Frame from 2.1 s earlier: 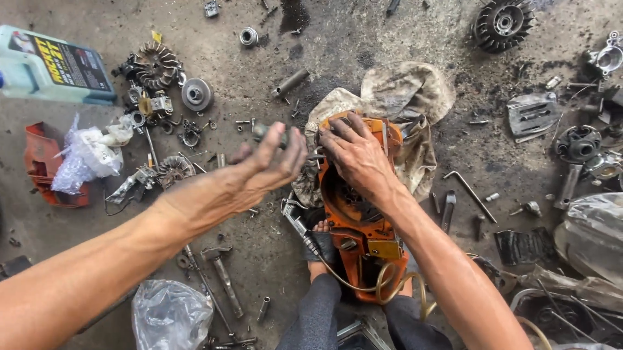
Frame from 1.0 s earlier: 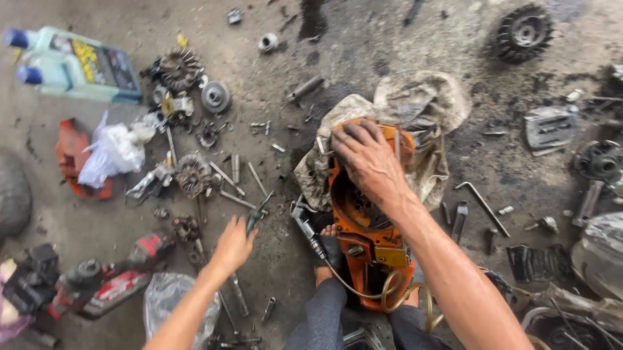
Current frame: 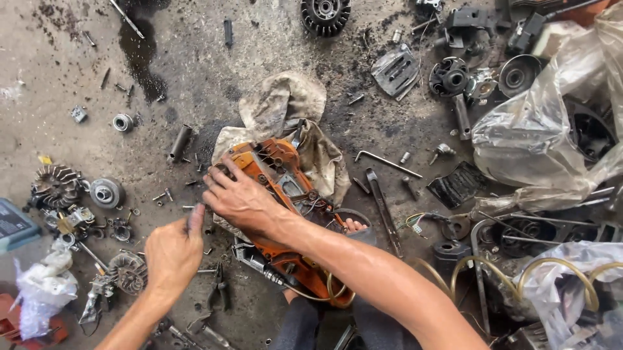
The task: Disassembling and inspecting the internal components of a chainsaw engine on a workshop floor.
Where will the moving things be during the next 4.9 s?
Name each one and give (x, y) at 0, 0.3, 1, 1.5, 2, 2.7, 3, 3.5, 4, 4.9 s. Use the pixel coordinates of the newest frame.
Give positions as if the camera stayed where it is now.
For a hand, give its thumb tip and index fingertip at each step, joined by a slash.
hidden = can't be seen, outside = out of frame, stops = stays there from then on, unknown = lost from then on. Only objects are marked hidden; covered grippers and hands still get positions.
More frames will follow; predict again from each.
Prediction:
steel L-shaped hex key: (206, 210) (201, 209) (201, 210) (207, 211) (209, 204) (207, 209) (214, 206) (212, 192) (209, 176) hidden
left hand: (203, 210)/(189, 250) (203, 219)/(175, 241) (198, 220)/(180, 256) (180, 233)/(189, 209) (208, 213)/(179, 228) (216, 224)/(191, 218) (215, 214)/(197, 237) (203, 232)/(198, 223) (207, 201)/(209, 181) (197, 192)/(216, 184)
right hand: (214, 200)/(214, 195) (217, 201)/(215, 194) (217, 201)/(216, 198) (223, 204)/(219, 199) (224, 204)/(215, 196) (236, 198)/(212, 185) (236, 197)/(210, 189) (228, 198)/(212, 186) (233, 197)/(215, 186) (220, 208)/(222, 195)

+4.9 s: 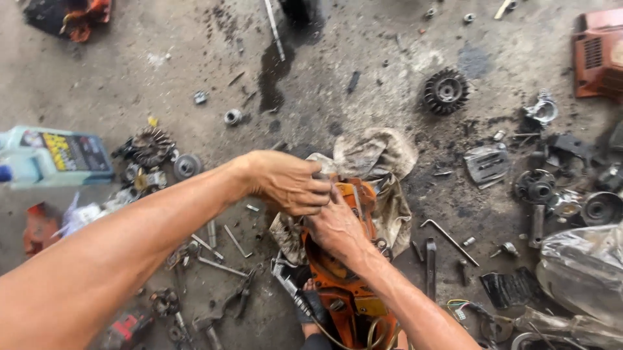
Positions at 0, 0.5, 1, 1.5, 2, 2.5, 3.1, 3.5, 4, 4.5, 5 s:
orange chainsaw body: (349, 262) (340, 251) (341, 266) (339, 258) (339, 246) (337, 236) (342, 241) (348, 251) (350, 260) (354, 249) (353, 243)
steel L-shaped hex key: hidden hidden hidden hidden hidden hidden (307, 205) (300, 209) (291, 215) (298, 207) (291, 210)
left hand: (299, 203)/(313, 201) (301, 203)/(306, 199) (282, 219)/(272, 233) (270, 239)/(270, 227) (296, 250)/(284, 224) (284, 245)/(269, 230) (297, 213)/(324, 198) (282, 194)/(291, 185) (277, 212)/(271, 209) (271, 239)/(300, 193) (281, 226)/(262, 226)
right hand: (298, 221)/(301, 210) (307, 219)/(300, 204) (294, 216)/(286, 199) (296, 220)/(287, 201) (297, 222)/(273, 205) (296, 219)/(284, 203) (305, 211)/(294, 188) (301, 214)/(293, 187) (305, 215)/(300, 197) (303, 209)/(291, 191) (305, 211)/(296, 195)

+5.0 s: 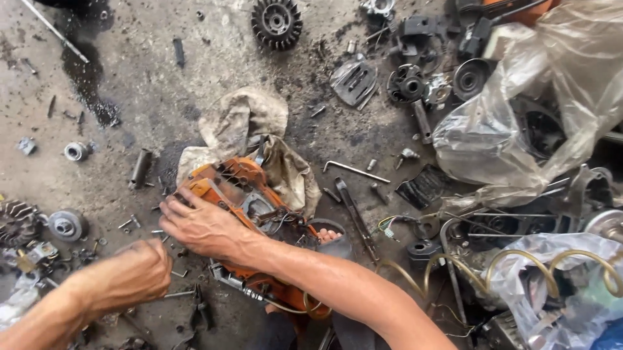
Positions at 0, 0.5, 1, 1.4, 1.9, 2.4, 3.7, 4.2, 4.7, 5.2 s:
orange chainsaw body: (253, 233) (252, 234) (253, 242) (254, 238) (254, 241) (253, 235) (244, 219) (240, 218) (237, 221) (217, 240)
steel L-shaped hex key: (164, 239) (152, 241) (158, 239) (159, 241) (156, 246) (159, 239) (159, 238) (153, 245) (147, 253) (139, 262)
left hand: (157, 262)/(135, 273) (128, 229)/(144, 251) (123, 254)/(124, 242) (159, 253)/(137, 276) (151, 280)/(137, 262) (159, 248)/(125, 275) (169, 267)/(149, 244) (173, 238)/(141, 261) (153, 251)/(158, 227) (157, 277)/(143, 241)
right hand: (183, 231)/(164, 220) (179, 228)/(164, 216) (184, 228)/(165, 220) (185, 229)/(165, 221) (179, 234)/(165, 225) (178, 240)/(157, 222) (176, 234)/(159, 221) (172, 236)/(160, 220) (184, 231)/(167, 216) (172, 247)/(158, 223)

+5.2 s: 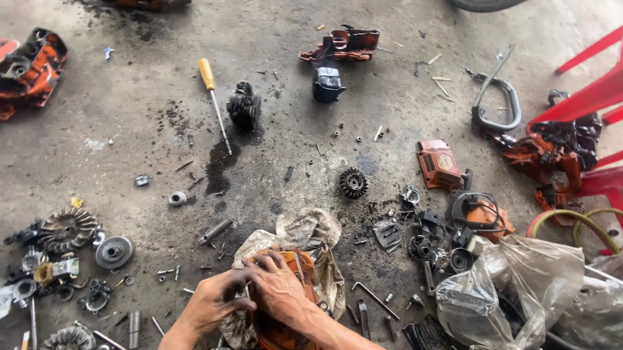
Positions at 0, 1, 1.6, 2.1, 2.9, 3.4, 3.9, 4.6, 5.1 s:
orange chainsaw body: (287, 303) (276, 308) (277, 308) (284, 311) (289, 312) (293, 312) (297, 310) (290, 312) (277, 310)
left hand: (256, 308)/(258, 274) (241, 301)/(246, 276) (229, 273)/(233, 254) (244, 307)/(255, 284) (236, 294)/(246, 276) (238, 291)/(242, 270) (258, 295)/(252, 276) (262, 290)/(259, 282) (241, 301)/(249, 278)
right hand: (248, 296)/(247, 271) (251, 290)/(237, 269) (249, 288)/(242, 272) (242, 287)/(239, 267) (252, 282)/(242, 265) (251, 284)/(241, 266) (246, 287)/(242, 268) (261, 286)/(246, 269) (247, 295)/(239, 271)

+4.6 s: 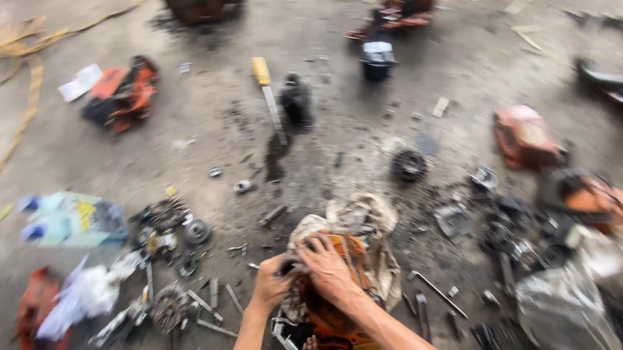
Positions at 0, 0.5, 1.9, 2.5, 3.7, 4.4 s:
orange chainsaw body: (336, 295) (315, 294) (318, 294) (314, 306) (310, 325) (306, 306)
steel L-shaped hex key: hidden (285, 272) hidden hidden hidden (301, 265)
left hand: (306, 271)/(305, 264) (284, 279)/(292, 259) (290, 262)/(291, 264) (300, 273)/(287, 281) (280, 269)/(286, 250) (268, 305)/(254, 269)
right hand: (309, 268)/(295, 251) (296, 275)/(289, 252) (300, 270)/(293, 252) (304, 268)/(291, 244) (310, 270)/(302, 259) (298, 264)/(289, 261)

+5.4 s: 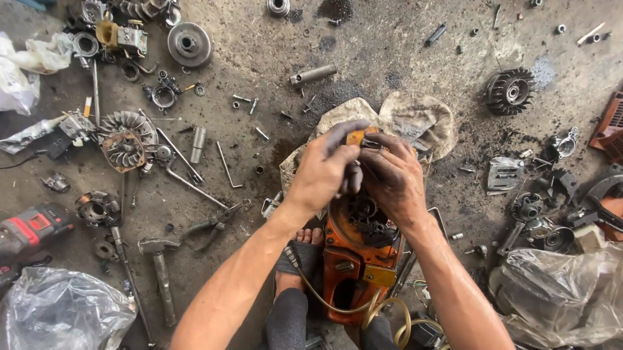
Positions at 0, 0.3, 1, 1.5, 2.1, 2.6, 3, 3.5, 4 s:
steel L-shaped hex key: (368, 144) (358, 177) (357, 154) (352, 164) (328, 163) (330, 149) (278, 168) (225, 171) (220, 158)
left hand: (355, 149)/(370, 126) (358, 188)/(375, 161) (353, 170)/(364, 149) (360, 168)/(357, 160) (357, 165)/(350, 157) (350, 163)/(341, 149) (261, 159)/(253, 163) (234, 172)/(231, 168) (228, 164)/(222, 161)
right hand: (361, 166)/(356, 158) (363, 167)/(348, 161) (357, 161)/(356, 165) (352, 157)/(352, 151) (353, 159)/(350, 153) (379, 151)/(382, 126) (411, 180)/(417, 157) (462, 179)/(456, 175) (436, 237)/(440, 227)

